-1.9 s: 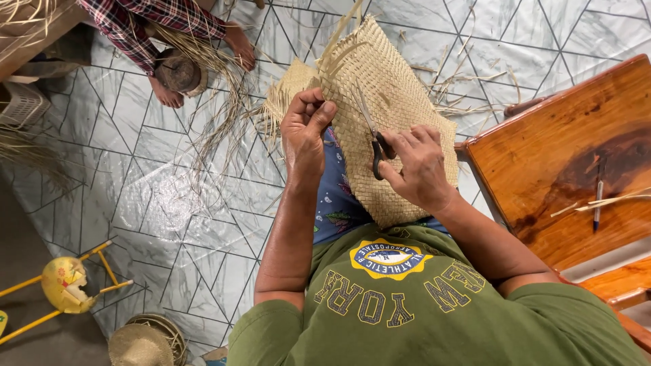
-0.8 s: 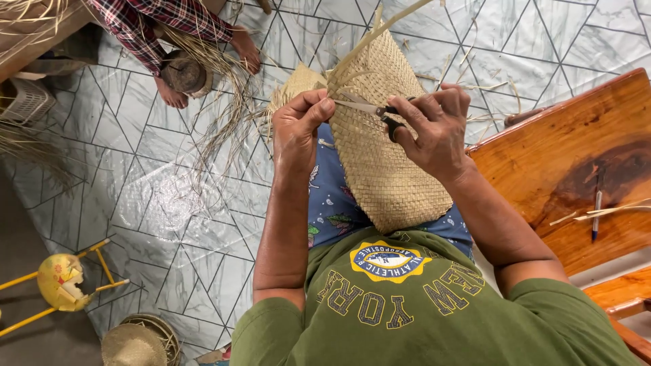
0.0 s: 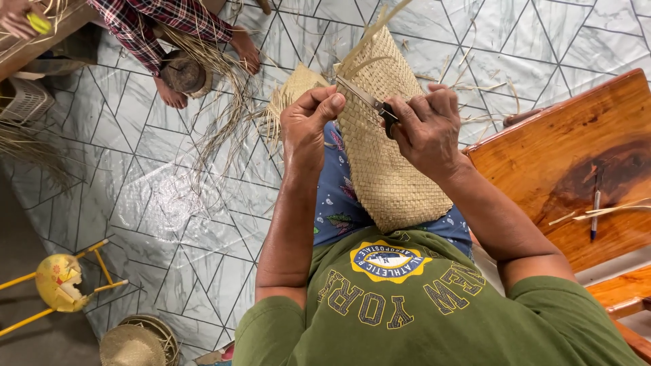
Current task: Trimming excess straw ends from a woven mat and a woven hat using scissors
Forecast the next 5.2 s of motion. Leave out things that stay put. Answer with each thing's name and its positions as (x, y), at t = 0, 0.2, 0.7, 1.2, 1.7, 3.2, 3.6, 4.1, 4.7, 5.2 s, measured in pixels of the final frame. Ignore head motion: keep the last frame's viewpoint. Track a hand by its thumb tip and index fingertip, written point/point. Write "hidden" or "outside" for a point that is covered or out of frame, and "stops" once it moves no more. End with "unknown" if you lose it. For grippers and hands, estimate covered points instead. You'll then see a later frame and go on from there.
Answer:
black and yellow scissors: (378, 106) (382, 105) (377, 101) (374, 105) (375, 104) (366, 95) (366, 104) (366, 101) (364, 96) (362, 89)
left hand: (343, 97)/(338, 93) (333, 92)/(329, 82) (336, 95)/(335, 89) (335, 91)/(334, 87) (332, 93)/(330, 80) (340, 99)/(339, 82) (324, 89)/(324, 82) (319, 98)/(320, 78) (324, 94)/(326, 76) (326, 97)/(328, 80)
right hand: (392, 118)/(388, 97) (390, 128)/(386, 103) (393, 114)/(388, 90) (384, 119)/(381, 98) (381, 121)/(381, 97) (374, 108)/(373, 84) (380, 116)/(374, 94) (367, 122)/(371, 96) (371, 113)/(370, 87) (376, 99)/(371, 76)

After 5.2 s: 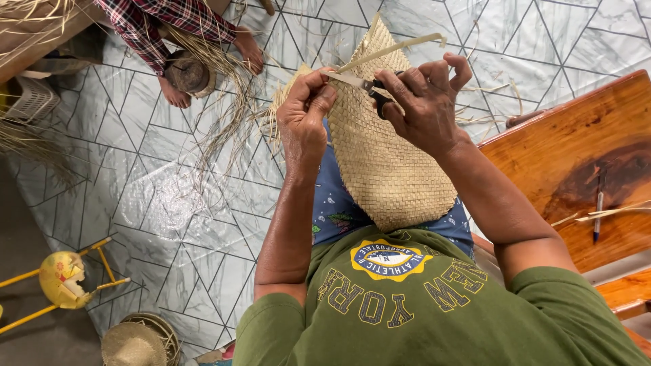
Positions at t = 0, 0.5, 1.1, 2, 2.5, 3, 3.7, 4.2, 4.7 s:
rectangular woven straw mat: (380, 130) (381, 131) (382, 131) (357, 108) (327, 143) (330, 138) (348, 123) (403, 111) (378, 124)
black and yellow scissors: (367, 85) (364, 90) (371, 86) (358, 184) (357, 198) (463, 136) (437, 126) (420, 154) (476, 127)
left hand: (331, 92)/(334, 75) (331, 94)/(335, 76) (332, 93)/(336, 77) (246, 157)/(241, 152) (253, 183)/(243, 173) (254, 167)/(247, 160) (330, 162)/(313, 141) (388, 150)/(375, 133) (406, 184)/(414, 169)
right hand: (381, 95)/(376, 72) (374, 107)/(370, 77) (384, 93)/(378, 75) (370, 196)/(365, 176) (376, 205)/(365, 187) (447, 153)/(451, 138) (421, 142)/(431, 122) (427, 176)/(430, 144) (445, 146)/(480, 116)

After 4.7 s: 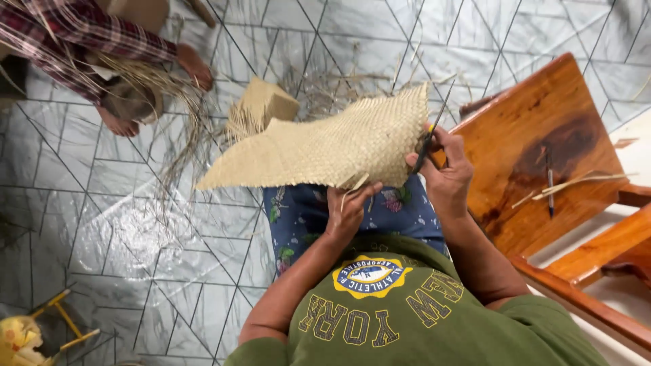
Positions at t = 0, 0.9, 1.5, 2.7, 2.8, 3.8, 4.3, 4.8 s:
rectangular woven straw mat: (336, 142) (340, 131) (338, 122) (344, 121) (345, 121) (339, 121) (340, 130) (336, 122)
black and yellow scissors: (428, 137) (479, 140) (390, 190) (407, 166) (409, 167) (407, 157) (419, 162) (421, 162)
left hand: (372, 196)/(377, 181) (331, 153)/(336, 147) (334, 146)/(337, 154) (351, 144)/(359, 169) (352, 145)/(359, 171) (351, 147)/(358, 166) (340, 148)/(344, 183) (346, 145)/(360, 171)
right hand: (403, 157)/(430, 126) (450, 169)/(461, 151) (402, 211)/(402, 179) (423, 185)/(419, 158) (423, 184)/(419, 158) (422, 179)/(415, 153) (441, 180)/(435, 151) (439, 188)/(434, 154)

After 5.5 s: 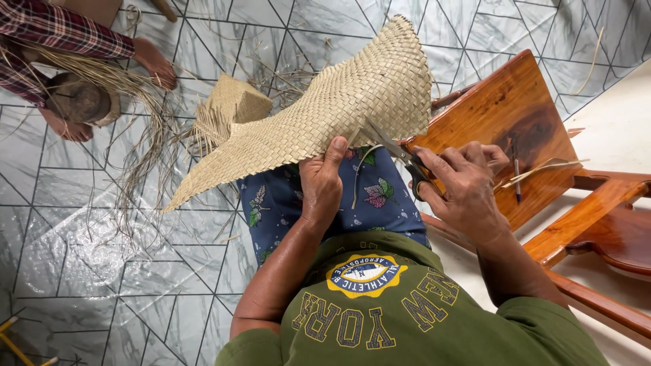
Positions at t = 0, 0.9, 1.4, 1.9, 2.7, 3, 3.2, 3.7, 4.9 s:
rectangular woven straw mat: (325, 110) (329, 108) (329, 111) (332, 113) (324, 119) (319, 127) (320, 127) (321, 124) (331, 137)
black and yellow scissors: (404, 156) (403, 152) (420, 143) (424, 150) (415, 146) (419, 150) (424, 150) (419, 148) (498, 117)
left hand: (343, 132)/(356, 147) (350, 133)/(361, 144) (346, 135)/(363, 151) (352, 137)/(365, 161) (365, 145)/(373, 184) (360, 144)/(367, 183) (363, 149)/(371, 166) (366, 152)/(371, 155) (353, 155)/(365, 165)
right hand: (419, 179)/(411, 145) (423, 169)/(413, 140) (441, 166)/(437, 134) (446, 174)/(444, 140) (431, 164)/(424, 134) (435, 171)/(427, 138) (435, 171)/(430, 141) (432, 165)/(425, 134) (460, 147)/(468, 119)

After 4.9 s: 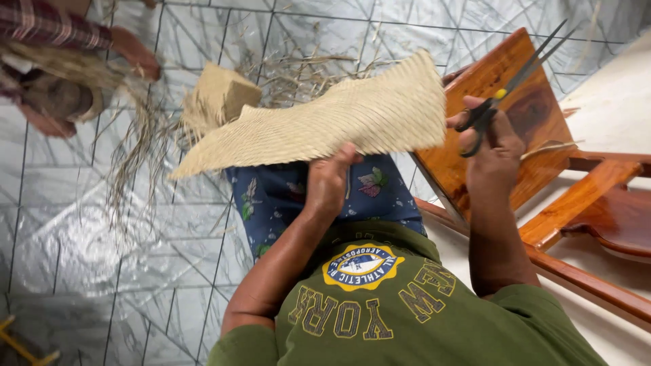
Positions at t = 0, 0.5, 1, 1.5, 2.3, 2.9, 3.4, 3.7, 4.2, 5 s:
rectangular woven straw mat: (325, 122) (307, 128) (316, 128) (298, 97) (304, 140) (294, 134) (285, 129) (294, 125) (287, 122) (316, 109)
black and yellow scissors: (498, 97) (408, 138) (411, 137) (444, 69) (429, 89) (472, 116) (470, 137) stops
left hand: (349, 141)/(362, 151) (372, 215)/(378, 215) (220, 144)/(208, 143) (188, 118)/(172, 108) (194, 170)/(173, 151) (205, 169)/(192, 154) (196, 162)/(185, 143) (200, 154)/(191, 136) (179, 146)/(185, 149) (210, 181)/(203, 155)
right hand: (459, 130)/(467, 100) (410, 158)/(413, 140) (410, 159)/(413, 144) (431, 79)/(443, 62) (407, 113)/(414, 91) (468, 133)/(482, 124) (483, 155)/(483, 150) (441, 105)/(442, 100) (390, 76)/(386, 81) (419, 83)/(415, 88)

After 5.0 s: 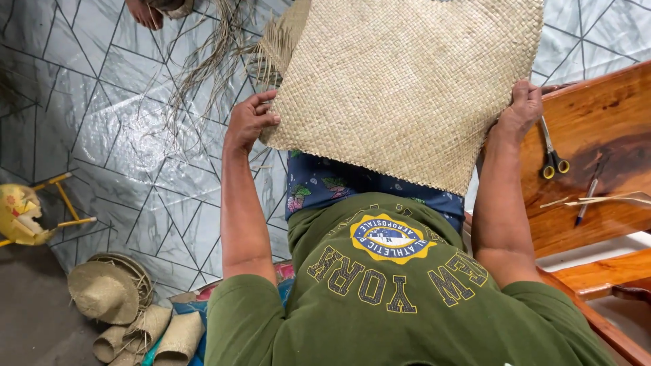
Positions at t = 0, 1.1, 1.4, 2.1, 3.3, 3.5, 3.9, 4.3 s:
rectangular woven straw mat: (402, 79) (409, 80) (411, 70) (439, 55) (472, 99) (469, 119) (419, 109) (407, 104)
black and yellow scissors: (550, 151) (550, 151) (550, 151) (550, 151) (550, 151) (553, 155) (558, 161) (564, 166)
left hand: (275, 122)/(276, 95) (262, 89)/(283, 72) (284, 96)/(283, 72) (265, 96)/(262, 76) (521, 29)/outside (495, 14)/outside outside outside
right hand: (523, 82)/(516, 87) (510, 103)/(522, 88) (512, 105)/(531, 94) (539, 111)/(560, 105) (532, 173)/(541, 154) (564, 159)/(582, 140) (555, 187)/(563, 172) (551, 184)/(557, 182)

